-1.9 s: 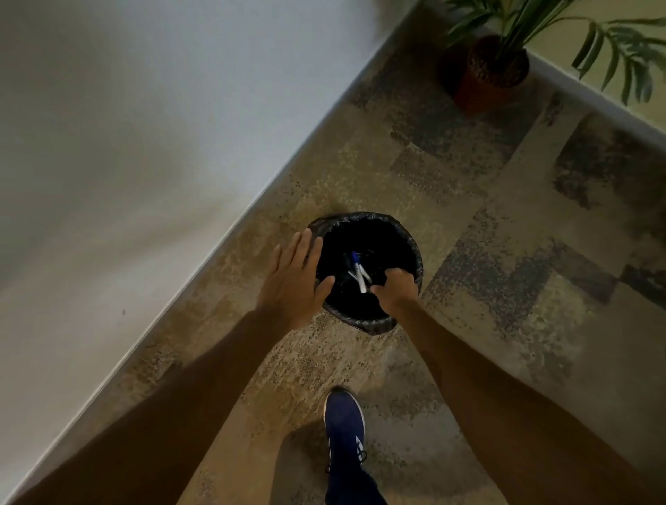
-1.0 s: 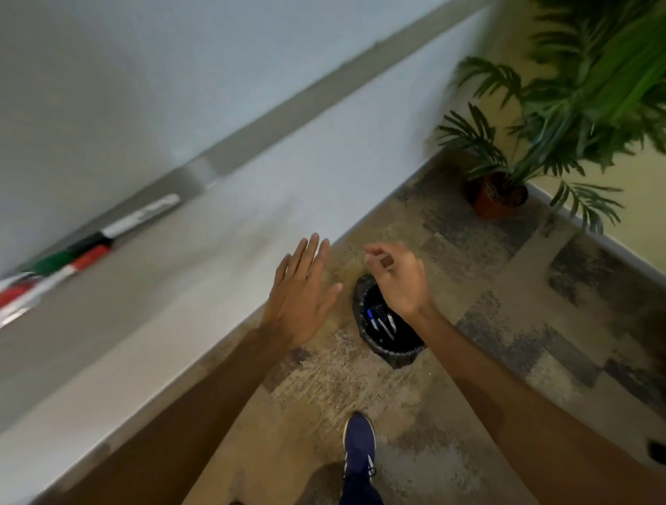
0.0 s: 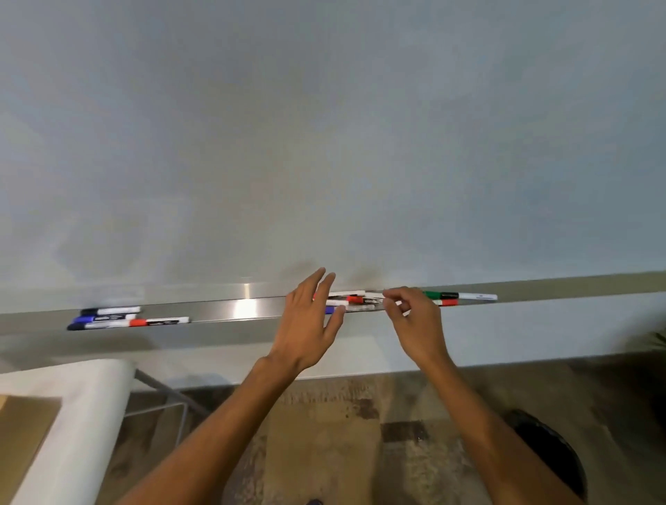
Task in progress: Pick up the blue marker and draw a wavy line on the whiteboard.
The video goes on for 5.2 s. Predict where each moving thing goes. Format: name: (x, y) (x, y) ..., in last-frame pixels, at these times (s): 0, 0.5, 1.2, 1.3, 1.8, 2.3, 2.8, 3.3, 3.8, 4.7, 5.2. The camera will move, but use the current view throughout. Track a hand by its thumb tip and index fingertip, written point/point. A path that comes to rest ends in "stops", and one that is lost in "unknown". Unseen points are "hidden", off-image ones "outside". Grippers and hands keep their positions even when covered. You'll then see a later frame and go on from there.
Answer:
blue whiteboard marker: (337, 303) (337, 303) (303, 301) (303, 301) (285, 288) (229, 265) (183, 252) (190, 196) (222, 140) (270, 97) outside
blue marker cap: (301, 302) (301, 302) (297, 300) (297, 301) (274, 286) (216, 264) (167, 248) (175, 188) (208, 134) outside outside
left hand: (342, 305)/(332, 276) (284, 305)/(273, 277) (286, 305)/(272, 281) (285, 305)/(271, 281) (270, 286)/(264, 278) (209, 256)/(213, 259) (160, 234)/(173, 241) (169, 172)/(181, 178) (198, 117)/(213, 123) (103, 16)/(125, 27) outside
right hand: (387, 301)/(385, 294) (315, 297)/(318, 291) (307, 304)/(304, 292) (307, 304)/(304, 292) (282, 300)/(286, 286) (225, 265)/(230, 270) (177, 256)/(195, 272) (187, 198)/(203, 215) (221, 138)/(237, 165) (278, 99)/(274, 127) outside

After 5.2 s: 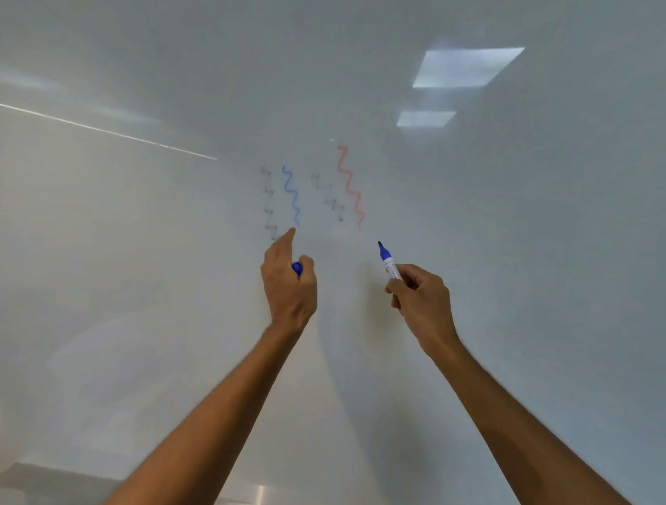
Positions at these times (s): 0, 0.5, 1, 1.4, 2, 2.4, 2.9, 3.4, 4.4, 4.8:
blue whiteboard marker: (391, 268) (400, 191) (388, 156) (387, 157) (402, 201) (400, 243) (407, 260) (381, 273) (329, 309) (329, 312)
blue marker cap: (298, 268) (333, 266) (336, 270) (336, 269) (336, 270) (336, 270) (334, 270) (301, 274) (293, 300) (305, 307)
left hand: (302, 258)/(292, 231) (342, 251)/(317, 216) (346, 255)/(326, 220) (346, 255)/(326, 220) (346, 255)/(325, 220) (348, 256)/(325, 220) (347, 256)/(325, 219) (295, 252)/(307, 268) (305, 281)/(301, 305) (298, 295)/(304, 312)
right hand: (395, 285)/(386, 279) (395, 192)/(400, 187) (376, 156)/(384, 150) (380, 156)/(383, 148) (395, 202)/(397, 192) (396, 243)/(396, 232) (400, 260)/(399, 250) (376, 275)/(379, 269) (324, 314)/(328, 306) (337, 315)/(336, 313)

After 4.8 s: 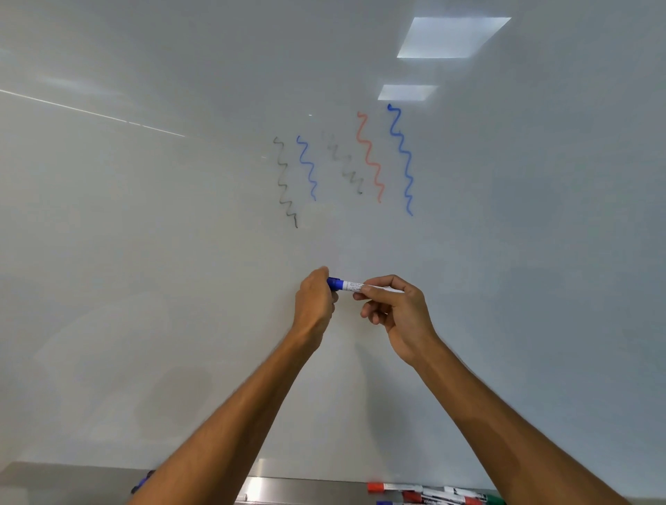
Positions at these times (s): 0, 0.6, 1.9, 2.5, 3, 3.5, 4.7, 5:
blue whiteboard marker: (357, 287) (355, 282) (260, 406) (235, 470) (224, 486) (222, 490) stops
blue marker cap: (332, 283) (334, 279) (234, 403) (215, 468) (205, 483) stops
left hand: (322, 272)/(330, 288) (326, 266)/(326, 282) (230, 392)/(228, 403) (196, 466)/(188, 462) (197, 489)/(184, 466) (200, 492)/(190, 467) (355, 497)/(349, 475) outside/(370, 490)
right hand: (367, 290)/(364, 287) (364, 276)/(363, 286) (279, 410)/(279, 406) (261, 463)/(259, 466) (250, 484)/(245, 481) (246, 490)/(242, 484) (397, 499)/(390, 486) outside/(404, 499)

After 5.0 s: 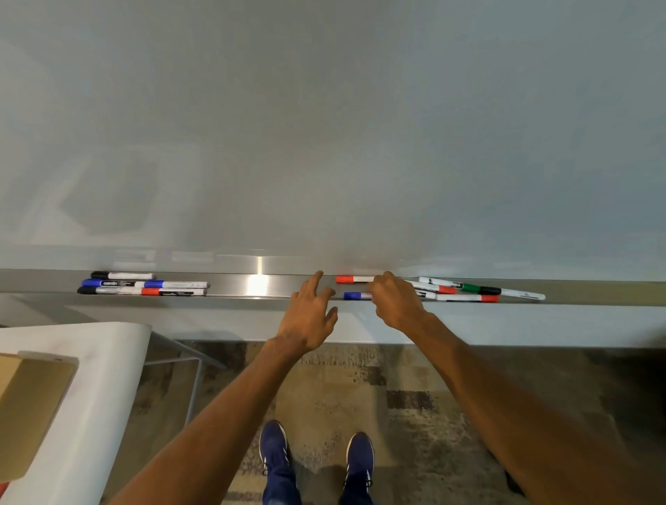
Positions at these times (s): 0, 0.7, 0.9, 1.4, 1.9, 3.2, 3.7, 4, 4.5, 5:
blue whiteboard marker: (368, 297) (364, 288) (356, 283) (319, 246) (260, 254) hidden hidden hidden hidden hidden
blue marker cap: (353, 296) (348, 286) (340, 280) (305, 235) (242, 236) outside outside outside outside outside
left hand: (339, 305)/(335, 288) (346, 293)/(339, 272) (338, 279)/(335, 271) (295, 228)/(308, 227) (230, 221)/(241, 230) unknown
right hand: (378, 301)/(374, 292) (367, 292)/(365, 280) (356, 285)/(353, 280) (323, 249)/(322, 268) (256, 266)/(274, 283) unknown

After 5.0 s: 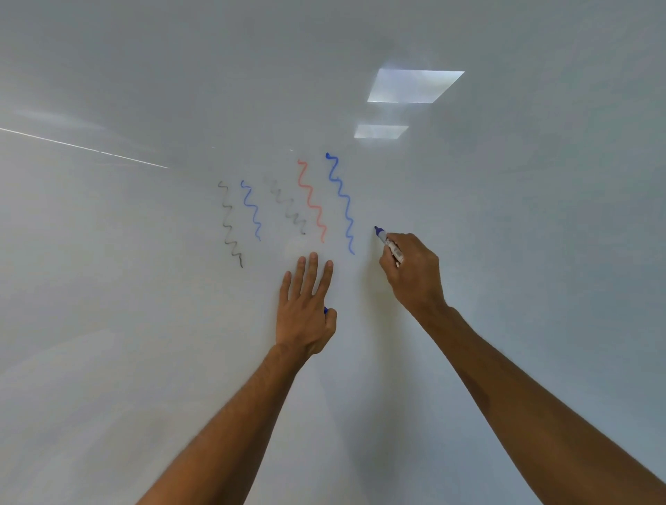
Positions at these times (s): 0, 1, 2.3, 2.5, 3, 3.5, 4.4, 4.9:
blue whiteboard marker: (390, 245) (391, 280) (348, 313) (344, 312) (341, 309) (347, 314) (472, 449) outside
blue marker cap: (326, 310) (325, 309) (305, 310) (311, 310) (319, 306) (323, 313) (449, 425) outside
left hand: (326, 309)/(323, 262) (322, 299)/(320, 262) (293, 291)/(311, 308) (303, 295)/(315, 309) (312, 306)/(318, 311) (324, 302)/(322, 314) (444, 428)/(435, 425) outside
right hand: (390, 248)/(388, 243) (392, 284)/(390, 274) (348, 317)/(347, 311) (345, 318)/(343, 310) (353, 310)/(347, 312) (365, 317)/(359, 320) (499, 488)/(500, 483) outside

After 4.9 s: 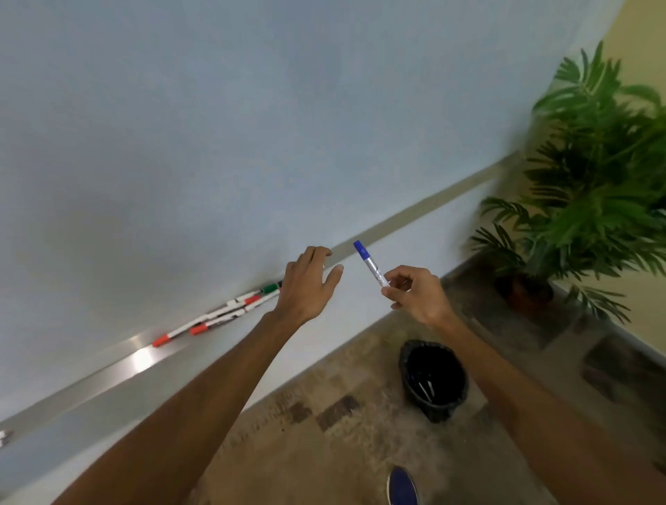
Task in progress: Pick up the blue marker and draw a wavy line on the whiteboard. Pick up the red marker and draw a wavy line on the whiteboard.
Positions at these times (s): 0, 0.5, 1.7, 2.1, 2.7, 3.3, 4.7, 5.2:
blue whiteboard marker: (373, 267) (453, 329) (435, 368) (435, 368) hidden hidden hidden hidden
red whiteboard marker: (181, 330) (181, 330) (181, 330) (181, 330) (181, 330) (181, 330) (185, 335) (158, 343)
blue marker cap: (361, 250) (446, 315) (433, 361) (433, 361) hidden hidden hidden hidden
left hand: (341, 267)/(333, 257) (421, 313)/(412, 296) (426, 365)/(420, 348) (423, 355)/(416, 336) (354, 342)/(344, 318) (190, 384)/(169, 353) (129, 363)/(105, 348) (100, 360)/(80, 358)
right hand: (389, 295)/(390, 287) (457, 347)/(457, 345) (448, 374)/(451, 370) (440, 356)/(443, 348) (379, 339)/(377, 320) (243, 358)/(243, 337) (178, 334)/(171, 329) (146, 350)/(140, 343)

